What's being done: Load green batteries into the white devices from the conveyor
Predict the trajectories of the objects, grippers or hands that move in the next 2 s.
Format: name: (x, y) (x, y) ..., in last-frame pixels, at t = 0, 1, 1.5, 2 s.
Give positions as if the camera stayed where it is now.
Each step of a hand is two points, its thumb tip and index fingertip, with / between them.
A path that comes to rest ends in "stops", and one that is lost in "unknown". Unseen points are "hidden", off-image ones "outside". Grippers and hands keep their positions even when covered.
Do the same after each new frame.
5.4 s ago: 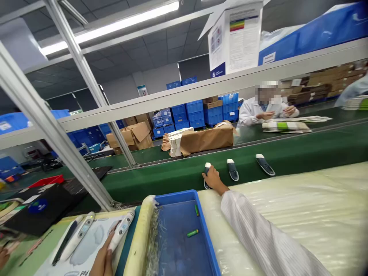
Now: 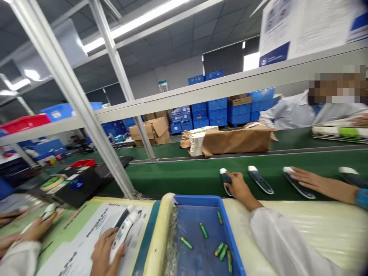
white and navy thermometer: (226, 182) (253, 181) stops
white and navy thermometer: hidden (190, 184) (221, 182) (232, 182)
white and navy thermometer: (122, 219) (134, 229) (143, 232) (156, 236)
right hand: (222, 182)/(222, 172) (195, 192)/(198, 182) (220, 183)/(221, 172) (197, 205)/(191, 182)

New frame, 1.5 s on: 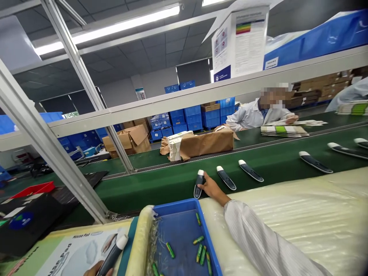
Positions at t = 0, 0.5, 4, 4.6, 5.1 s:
white and navy thermometer: (120, 260) (134, 261) hidden hidden hidden
right hand: (199, 185)/(199, 175) (176, 212)/(169, 189) (204, 207)/(200, 209) (203, 208)/(200, 211) (203, 209)/(198, 207)

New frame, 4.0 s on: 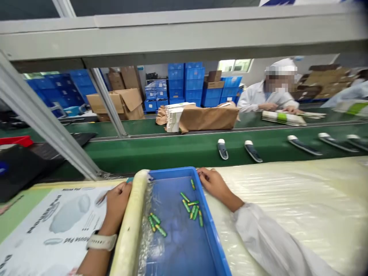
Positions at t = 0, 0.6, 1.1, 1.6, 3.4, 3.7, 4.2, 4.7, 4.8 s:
white and navy thermometer: hidden (38, 209) (44, 207) (50, 205) (214, 153) (244, 144) stops
white and navy thermometer: hidden (22, 211) (22, 211) (22, 211) (128, 213) (134, 211) (157, 164) (197, 155) (199, 155)
white and navy thermometer: hidden hidden hidden hidden (20, 216) (20, 216) (38, 208) (81, 212) (90, 212)
white and navy thermometer: hidden hidden hidden hidden outside outside (4, 215) (67, 207) (78, 205)
right hand: (199, 174)/(194, 175) (198, 174)/(194, 177) (197, 175)/(192, 174) (197, 174)/(191, 175) (206, 142)/(207, 143) (157, 209)/(146, 196) (168, 172)/(167, 162) (196, 151)/(199, 149) (198, 152)/(199, 148)

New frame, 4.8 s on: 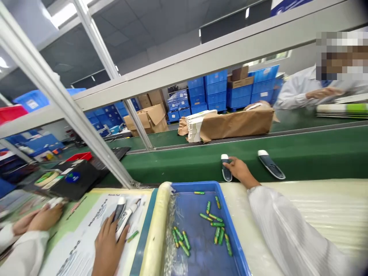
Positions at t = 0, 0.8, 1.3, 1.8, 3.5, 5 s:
white and navy thermometer: (226, 167) (250, 174) (250, 174) (250, 174) hidden hidden
white and navy thermometer: (126, 219) (188, 193) (212, 162) (195, 182) (267, 166) (267, 166)
white and navy thermometer: (118, 211) (110, 224) (110, 224) (115, 216) (152, 242) (223, 166)
white and navy thermometer: hidden hidden (101, 211) (101, 211) (101, 211) (116, 203)
green battery: (133, 236) (139, 254) (155, 237) hidden hidden hidden
left hand: (124, 227)/(122, 222) (137, 268)/(139, 254) (151, 247)/(149, 237) (121, 221)/(113, 215) (140, 225)/(147, 225) (116, 206)/(113, 202)
right hand: (224, 164)/(226, 160) (185, 198)/(179, 185) (214, 158)/(217, 158) (198, 186)/(197, 176) unknown

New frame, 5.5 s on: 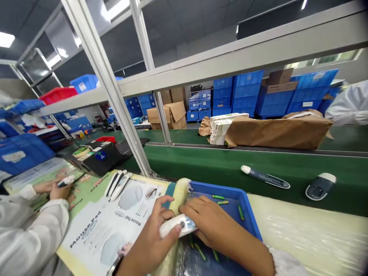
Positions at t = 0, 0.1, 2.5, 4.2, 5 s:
white and navy thermometer: (178, 225) (184, 218) outside stops
white and navy thermometer: (120, 186) (120, 186) (147, 206) (354, 186) (354, 186)
white and navy thermometer: hidden hidden (121, 185) (141, 203) (205, 185)
left hand: (177, 227)/(172, 204) (163, 215)/(160, 196) (141, 217)/(143, 205) (138, 211)/(136, 206) (133, 202)/(126, 196)
right hand: (192, 230)/(179, 216) (204, 217)/(195, 212) (228, 185)/(220, 162) (230, 161)/(230, 154) (205, 198)/(198, 183)

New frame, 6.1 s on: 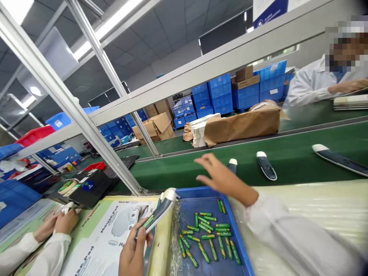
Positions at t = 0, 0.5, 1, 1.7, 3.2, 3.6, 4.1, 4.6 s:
white and navy thermometer: (157, 213) (207, 174) (205, 164) (216, 164) (259, 167) stops
white and navy thermometer: (132, 229) (132, 229) (132, 229) (151, 213) (219, 167) (227, 173) (181, 172) (210, 165)
left hand: (145, 224)/(148, 222) (154, 213)/(155, 210) (160, 228)/(155, 215) (137, 224)/(146, 221) unknown
right hand: (200, 181)/(195, 163) (192, 191)/(187, 179) (207, 168)/(213, 164) (212, 169)/(208, 158) (214, 160)/(219, 157) (227, 171)/(228, 166) (200, 181)/(188, 171) (209, 164)/(216, 159)

